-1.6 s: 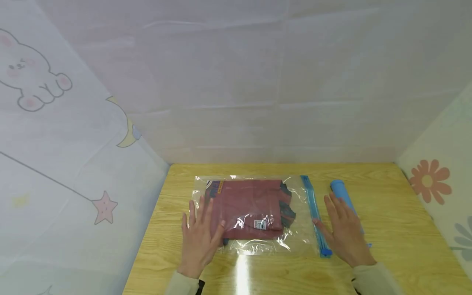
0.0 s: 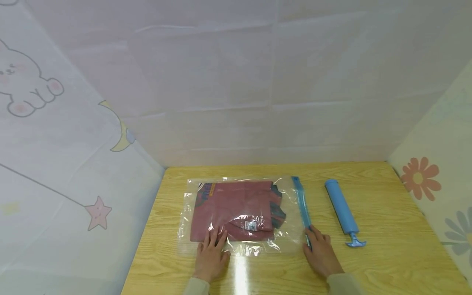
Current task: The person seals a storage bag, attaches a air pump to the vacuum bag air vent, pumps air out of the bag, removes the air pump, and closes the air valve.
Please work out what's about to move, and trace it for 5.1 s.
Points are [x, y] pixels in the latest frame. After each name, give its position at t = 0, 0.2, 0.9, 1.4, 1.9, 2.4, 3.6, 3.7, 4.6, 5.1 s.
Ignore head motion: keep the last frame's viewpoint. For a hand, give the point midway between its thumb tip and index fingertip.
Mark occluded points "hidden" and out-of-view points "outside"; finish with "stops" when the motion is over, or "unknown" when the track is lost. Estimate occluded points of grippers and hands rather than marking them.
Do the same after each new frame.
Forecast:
small blue zipper slider clip: [314, 252] [314, 252] [314, 252] [316, 251] [311, 244] [304, 238] [305, 238] [305, 238] [307, 236] [306, 234]
left hand: [232, 242] [233, 242] [234, 244] [233, 244] [235, 241] [278, 238] [303, 241] stops
right hand: [311, 238] [312, 237] [320, 235] [322, 238] [317, 239] [309, 232] [310, 241] [311, 241] [311, 239] [311, 237]

